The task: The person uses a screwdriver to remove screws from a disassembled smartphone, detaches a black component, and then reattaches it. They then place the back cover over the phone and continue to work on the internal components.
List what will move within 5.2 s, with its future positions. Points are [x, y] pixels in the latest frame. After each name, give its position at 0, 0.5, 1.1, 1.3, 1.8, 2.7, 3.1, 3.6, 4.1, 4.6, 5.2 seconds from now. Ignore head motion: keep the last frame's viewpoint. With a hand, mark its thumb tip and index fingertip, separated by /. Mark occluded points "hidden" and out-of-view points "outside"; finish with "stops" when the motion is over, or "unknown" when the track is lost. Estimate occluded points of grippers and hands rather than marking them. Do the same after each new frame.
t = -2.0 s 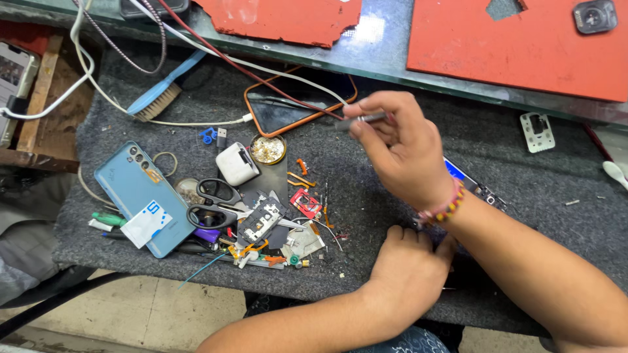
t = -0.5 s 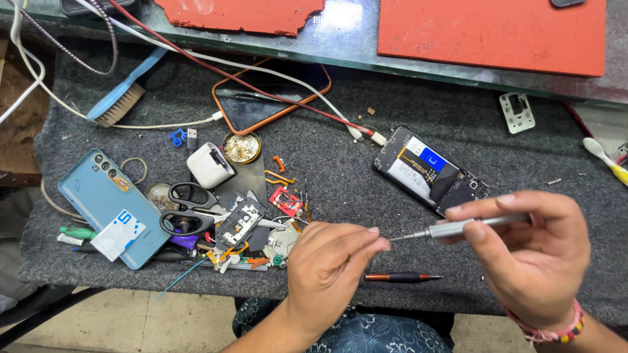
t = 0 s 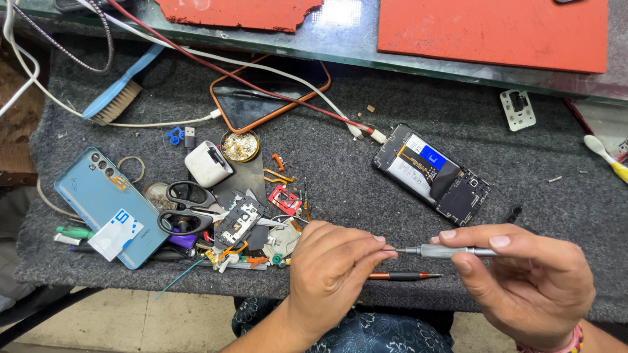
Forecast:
silver precision screwdriver with pink cap: [465, 252] [465, 251] [472, 253] [485, 254] [514, 248] [511, 242] [499, 242] [488, 237] [488, 236] [482, 236] [489, 234]
left hand: [388, 254]/[382, 247] [390, 255]/[386, 247] [401, 259]/[388, 231] [407, 260]/[392, 219] [448, 291]/[456, 217] [449, 290]/[454, 219] [449, 292]/[455, 219] [447, 289]/[455, 219] [449, 290]/[455, 218] [446, 289]/[453, 218] [440, 282]/[443, 222]
right hand: [466, 261]/[498, 229] [466, 262]/[498, 231] [475, 265]/[505, 233] [492, 268]/[525, 240] [509, 257]/[536, 241] [506, 263]/[520, 239] [497, 264]/[505, 248] [495, 262]/[506, 247] [487, 253]/[504, 235] [489, 260]/[507, 252] [493, 252]/[502, 231]

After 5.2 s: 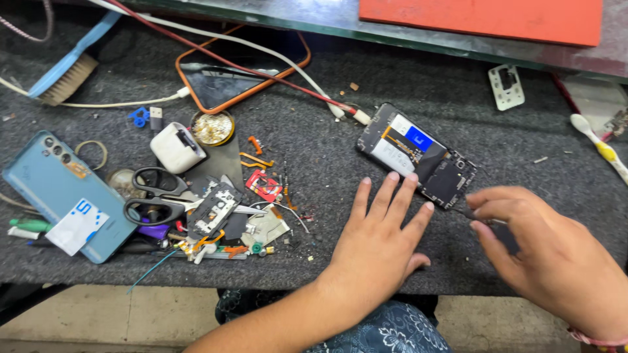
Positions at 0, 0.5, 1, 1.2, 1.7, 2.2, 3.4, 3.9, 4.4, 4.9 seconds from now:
silver precision screwdriver with pink cap: [475, 218] [483, 215] hidden hidden hidden hidden [387, 233] [401, 225] [500, 192] [443, 188]
disassembled smartphone with exposed battery: [416, 155] [416, 155] [416, 155] [416, 155] [416, 155] [416, 155] [416, 155] [416, 155] [416, 155] [399, 175]
left hand: [425, 266]/[429, 206] [335, 251]/[303, 205] [301, 233]/[284, 205] [286, 231]/[279, 204] [286, 228]/[278, 205] [290, 233]/[290, 209] [250, 237]/[264, 218] [244, 234]/[251, 223] [285, 239]/[287, 219] [302, 240]/[303, 218]
right hand: [478, 236]/[489, 215] [480, 218]/[517, 197] [478, 230]/[507, 210] [494, 240]/[517, 222] [518, 252]/[522, 236] [532, 246]/[521, 234] [379, 246]/[374, 229] [401, 233]/[395, 218] [465, 193]/[482, 174] [426, 216]/[438, 151]

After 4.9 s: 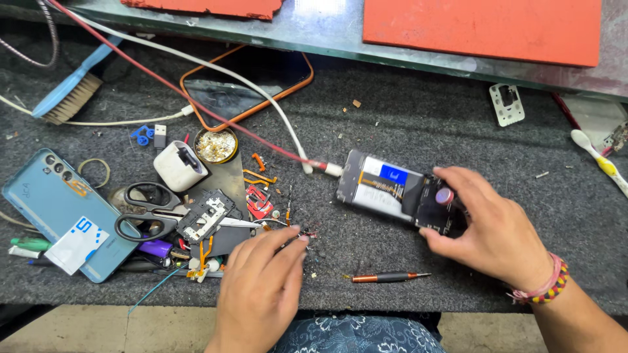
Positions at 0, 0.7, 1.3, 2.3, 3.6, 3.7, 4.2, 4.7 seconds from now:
silver precision screwdriver with pink cap: [444, 206] [495, 175] [470, 220] [492, 192] hidden hidden hidden [422, 212]
disassembled smartphone with exposed battery: [400, 192] [405, 165] [429, 194] [426, 170] hidden hidden [413, 272] [386, 209]
left hand: [303, 259]/[304, 237] [363, 160]/[376, 144] [411, 196]/[422, 179] [393, 177]/[408, 147] [366, 294]/[376, 287] [365, 292]/[375, 286] [363, 282]/[377, 272] [322, 209]/[339, 192]
right hand: [427, 233]/[438, 169] [466, 185]/[458, 174] [443, 210]/[450, 194] [458, 184]/[465, 169] [418, 288]/[422, 273] [419, 287]/[423, 271] [415, 271]/[419, 249] [407, 239]/[410, 197]

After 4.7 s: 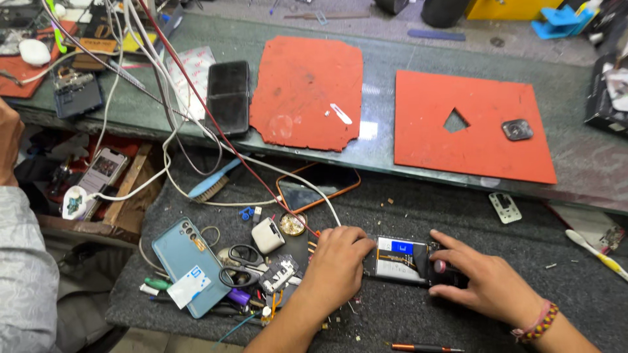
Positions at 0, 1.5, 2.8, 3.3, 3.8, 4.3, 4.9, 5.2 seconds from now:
silver precision screwdriver with pink cap: [444, 269] [510, 234] outside outside [569, 317] [603, 320] [492, 279] [467, 295]
disassembled smartphone with exposed battery: [410, 262] [399, 250] [410, 242] [416, 240] [409, 237] [404, 218] [399, 247] [383, 248]
white and yellow toothbrush: [599, 255] [599, 255] [605, 233] [609, 231] [535, 254] stops
flat black cover plate: [534, 317] [534, 317] [534, 317] [534, 317] [541, 323] [556, 326] [528, 299] [510, 281]
left hand: [358, 258]/[371, 245] [422, 315]/[425, 255] [416, 277]/[425, 246] [419, 270]/[425, 243] [413, 268]/[417, 239] [410, 252]/[409, 219] [384, 281]/[391, 250] [380, 339]/[378, 309]
right hand: [432, 293]/[432, 256] [480, 231]/[483, 222] [621, 246]/outside [619, 253]/outside [541, 340]/[559, 316] [580, 325]/[588, 316] [471, 282]/[483, 277] [444, 296]/[450, 291]

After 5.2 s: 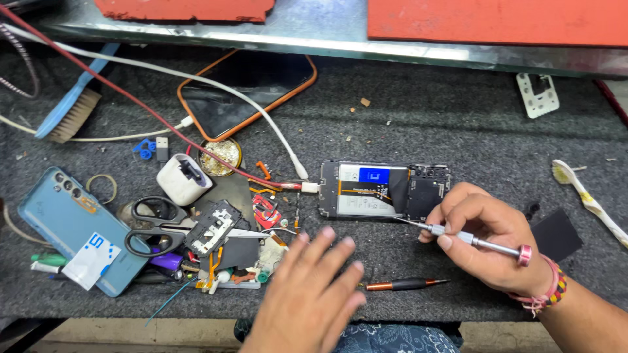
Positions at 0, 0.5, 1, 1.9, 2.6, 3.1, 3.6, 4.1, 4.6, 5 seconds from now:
silver precision screwdriver with pink cap: [473, 240] [435, 224] [386, 171] [369, 170] hidden hidden hidden hidden hidden hidden
left hand: [363, 301]/[359, 267] [382, 300]/[362, 242] [384, 284]/[350, 218] [380, 280]/[349, 216] [380, 279]/[349, 219] [379, 276]/[348, 218] stops
right hand: [442, 241]/[451, 236] [427, 239]/[435, 218] [370, 176]/[377, 164] [354, 177]/[362, 161] [357, 191]/[343, 175] [353, 199]/[363, 181] [344, 198]/[360, 190] [341, 197]/[363, 189] [341, 200]/[358, 190] [359, 206]/[358, 201]

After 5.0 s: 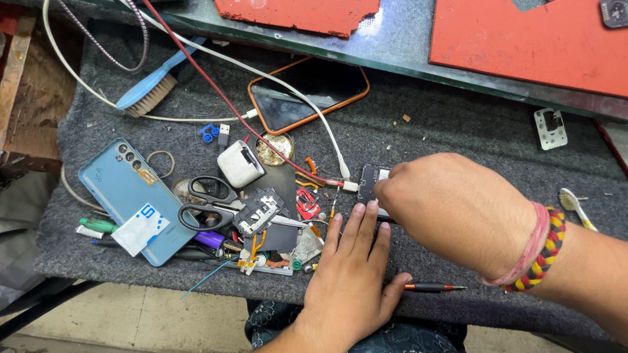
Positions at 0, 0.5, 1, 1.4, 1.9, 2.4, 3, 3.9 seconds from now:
right hand: [405, 211]/[403, 207] [395, 220]/[388, 203] [402, 214]/[389, 206] [391, 214]/[388, 202] [399, 212]/[387, 199] [413, 212]/[387, 198] [484, 203]/[472, 177] [486, 193]/[477, 173]

